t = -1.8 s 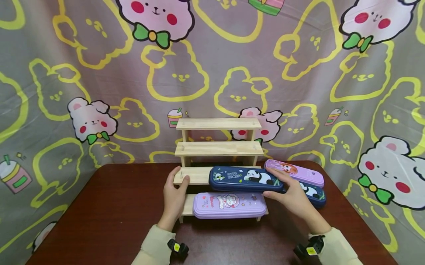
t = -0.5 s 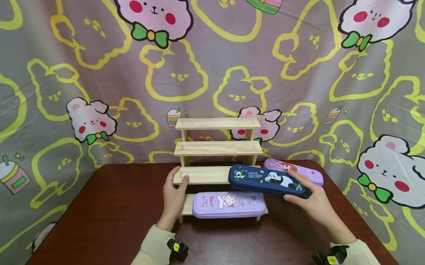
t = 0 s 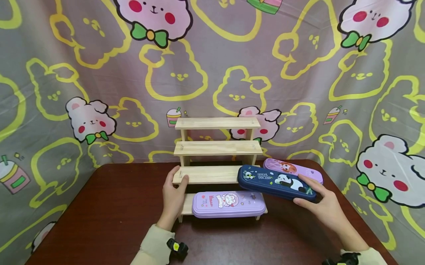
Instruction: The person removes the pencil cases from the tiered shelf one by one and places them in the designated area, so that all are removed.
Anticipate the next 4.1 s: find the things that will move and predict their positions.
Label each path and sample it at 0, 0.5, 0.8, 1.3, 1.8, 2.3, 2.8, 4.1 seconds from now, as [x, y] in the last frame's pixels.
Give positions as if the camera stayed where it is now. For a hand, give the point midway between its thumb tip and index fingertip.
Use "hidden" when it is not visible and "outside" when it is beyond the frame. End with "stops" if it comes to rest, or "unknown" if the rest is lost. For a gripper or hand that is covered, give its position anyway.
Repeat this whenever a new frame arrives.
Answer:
navy panda pencil case: [277, 183] [289, 185] [295, 188] [306, 192] [307, 198] [304, 201] [301, 205] [299, 208]
right hand: [297, 186] [311, 190] [316, 193] [328, 198] [327, 203] [322, 205] [319, 209] [314, 205]

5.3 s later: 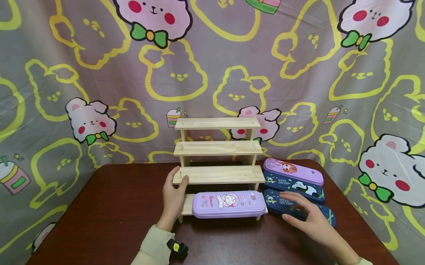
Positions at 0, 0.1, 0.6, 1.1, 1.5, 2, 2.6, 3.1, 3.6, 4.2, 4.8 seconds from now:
lavender bunny pencil case: [229, 204] [229, 204] [229, 204] [229, 204] [229, 204] [229, 204] [229, 204] [231, 206] [239, 208] [250, 211] [268, 218]
right hand: [281, 204] [278, 204] [266, 204] [256, 203] [249, 204] [241, 206] [236, 208] [240, 210] [248, 212] [260, 216] [279, 222]

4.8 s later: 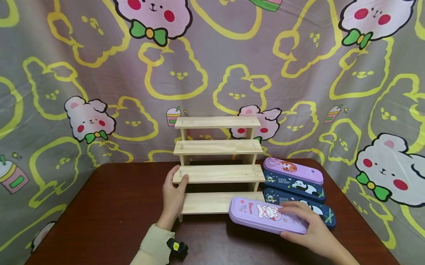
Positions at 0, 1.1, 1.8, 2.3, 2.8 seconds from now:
lavender bunny pencil case: [268, 217] [303, 227] [313, 230] [306, 233] [303, 235]
right hand: [279, 221] [314, 232] [322, 235] [318, 238] [312, 243]

